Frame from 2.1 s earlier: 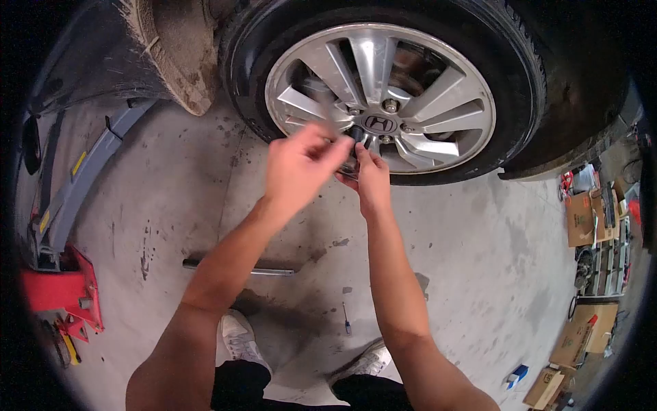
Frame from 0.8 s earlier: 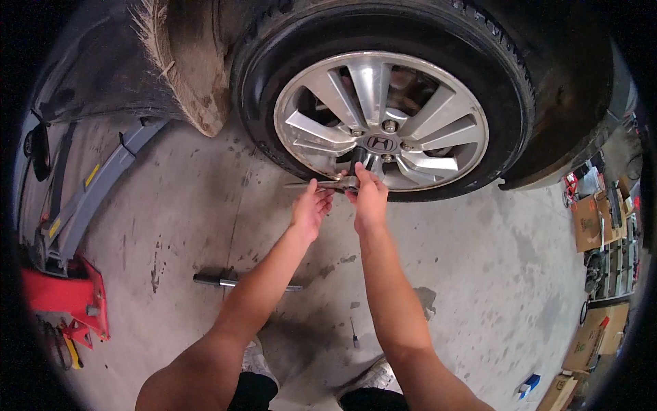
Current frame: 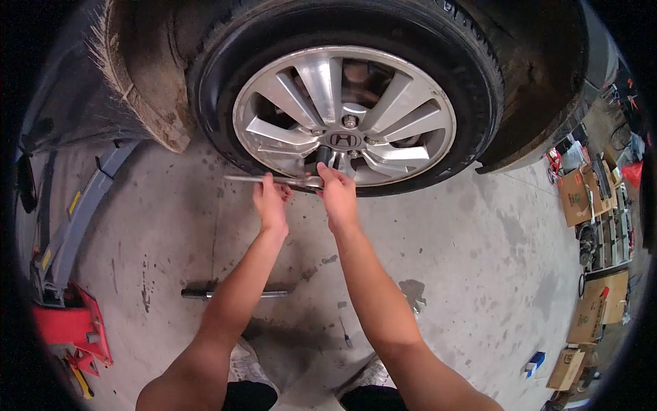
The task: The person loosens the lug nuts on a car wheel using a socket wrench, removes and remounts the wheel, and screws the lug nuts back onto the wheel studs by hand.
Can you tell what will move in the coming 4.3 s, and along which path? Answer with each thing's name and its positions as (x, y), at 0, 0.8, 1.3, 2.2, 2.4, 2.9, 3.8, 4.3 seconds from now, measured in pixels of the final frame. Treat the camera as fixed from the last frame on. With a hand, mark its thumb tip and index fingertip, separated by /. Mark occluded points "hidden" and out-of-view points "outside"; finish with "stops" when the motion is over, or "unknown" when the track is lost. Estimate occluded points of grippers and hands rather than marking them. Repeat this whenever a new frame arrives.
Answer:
ratchet wrench with black socket: (289, 181) (295, 183) (281, 165) (292, 184) (296, 190) (321, 243) (336, 254) (337, 256)
left hand: (270, 172)/(275, 177) (277, 177)/(285, 182) (274, 148)/(279, 155) (275, 177)/(282, 193) (279, 183)/(283, 195) (309, 278)/(304, 274) (282, 278)/(280, 267) (283, 276)/(283, 261)
right hand: (322, 162)/(316, 179) (324, 158)/(315, 164) (328, 158)/(319, 170) (325, 158)/(316, 163) (320, 165)/(315, 173) (351, 213)/(347, 225) (367, 218)/(364, 231) (366, 222)/(363, 234)

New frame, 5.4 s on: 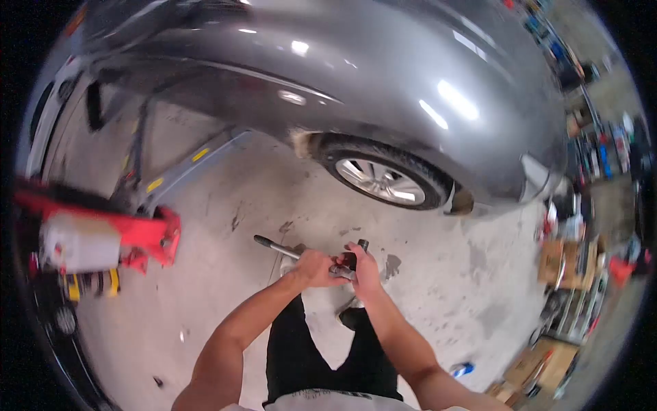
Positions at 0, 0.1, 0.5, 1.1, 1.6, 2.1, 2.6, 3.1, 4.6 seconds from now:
ratchet wrench with black socket: (346, 272) (336, 304) outside (106, 383) (87, 384) hidden hidden hidden (60, 121)
chrome extension handle with black grip: (291, 253) (256, 305) outside hidden hidden hidden hidden hidden (47, 114)
left hand: (347, 281)/(337, 268) (342, 316)/(327, 302) outside (109, 389)/(113, 385) (87, 386)/(90, 386) unknown
right hand: (354, 245)/(348, 247) (346, 278)/(338, 280) (180, 407)/(181, 396) (93, 372)/(97, 367) unknown

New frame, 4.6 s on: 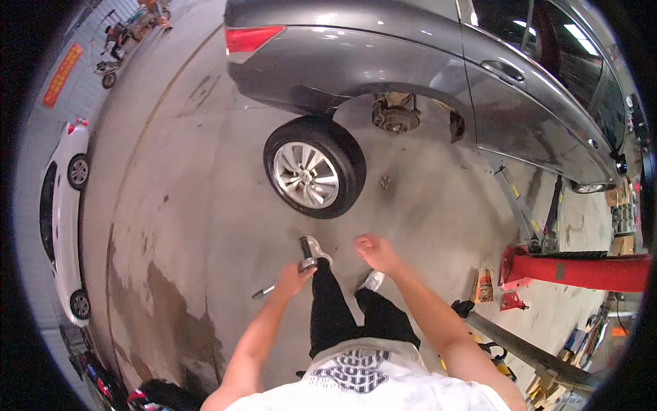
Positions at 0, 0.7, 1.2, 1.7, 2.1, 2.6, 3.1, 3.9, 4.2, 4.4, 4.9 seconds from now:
ratchet wrench with black socket: (308, 263) (306, 224) hidden hidden hidden hidden hidden hidden hidden (313, 203) (313, 203)
chrome extension handle with black grip: (272, 288) (290, 195) (317, 194) stops
car wheel with silver alloy rim: (311, 171) (311, 171) (320, 161) (329, 172) (317, 184) (317, 182) (341, 169) (376, 177) (388, 183) (393, 181) (394, 139)
left hand: (318, 269)/(306, 268) (304, 238)/(301, 235) (299, 215)/(300, 211) (265, 188)/(269, 178) (275, 186)/(276, 185) (287, 197)/(285, 196) (319, 188)/(313, 185) (359, 185)/(354, 166) (387, 174)/(383, 160) (404, 164)/(399, 154) (408, 118)/(400, 113)
right hand: (354, 245)/(357, 242) (313, 162)/(314, 165) (319, 156)/(321, 156) (340, 176)/(340, 178) (341, 182)/(334, 184) (354, 159)/(345, 161) (389, 151)/(381, 152) (407, 177)/(401, 171) (417, 184)/(411, 177) (419, 182)/(414, 174) (417, 159)/(414, 151)

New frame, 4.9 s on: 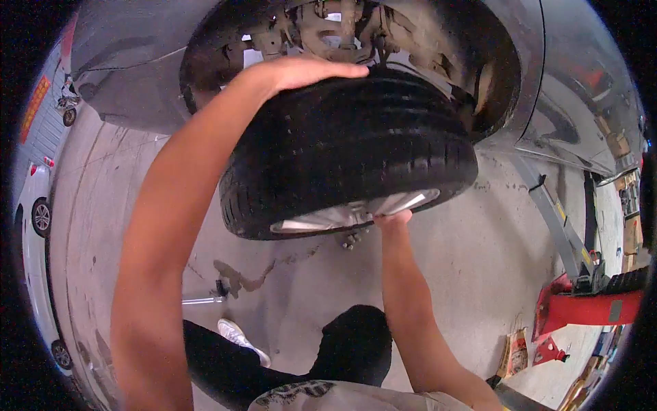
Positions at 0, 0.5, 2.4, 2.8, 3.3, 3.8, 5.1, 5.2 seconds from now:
car wheel with silver alloy rim: (349, 159) (344, 166) (356, 150) (357, 160) (362, 135) (361, 110) (351, 114) (353, 110)
left hand: (366, 78)/(345, 80) (309, 199)/(302, 209) (309, 152)/(315, 151) (307, 144)/(306, 139) (308, 115)/(313, 112) (318, 107)/(310, 102) (322, 102)/(315, 99) (325, 101)/(314, 95)
right hand: (406, 195)/(397, 178) (406, 190)/(395, 178) (427, 150)/(417, 146) (440, 142)/(430, 126) (449, 127)/(439, 111) (438, 113)/(434, 98) (421, 127)/(414, 113) (423, 127)/(413, 116)

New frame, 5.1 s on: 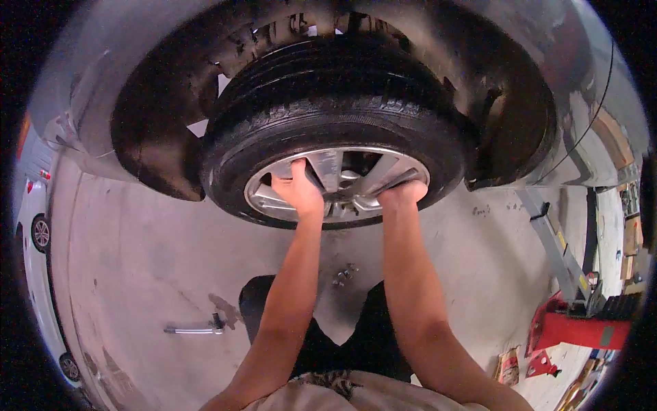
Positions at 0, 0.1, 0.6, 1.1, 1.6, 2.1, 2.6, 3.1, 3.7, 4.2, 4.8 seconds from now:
chrome lug nut: hidden hidden hidden hidden hidden (364, 271) (364, 271) (354, 267) (353, 221) (344, 194) (344, 189)
left hand: (296, 159)/(288, 153) (299, 159)/(287, 149) (290, 158)/(296, 150) (288, 162)/(294, 148) (304, 155)/(307, 137) (332, 212)/(310, 190) (336, 199)/(307, 181) (340, 229)/(328, 213) (325, 188)/(344, 194) (310, 191)/(341, 197) (306, 181)/(338, 189)
right hand: (416, 172)/(408, 152) (418, 173)/(408, 157) (356, 205)/(346, 200) (320, 194)/(340, 195) (329, 191)/(344, 195) (334, 193)/(349, 192) (351, 275)/(360, 272) (353, 265)/(358, 264) (354, 217)/(359, 212) (342, 192)/(352, 193) (345, 187)/(343, 192)

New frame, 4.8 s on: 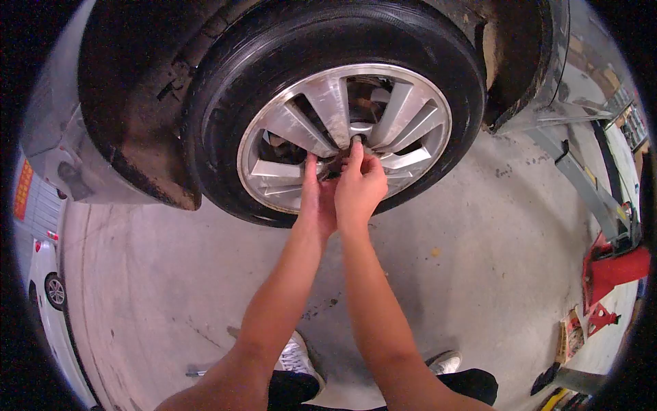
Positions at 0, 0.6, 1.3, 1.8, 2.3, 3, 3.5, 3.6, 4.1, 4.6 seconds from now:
right hand: (360, 145)/(357, 156) (370, 144)/(346, 156) stops

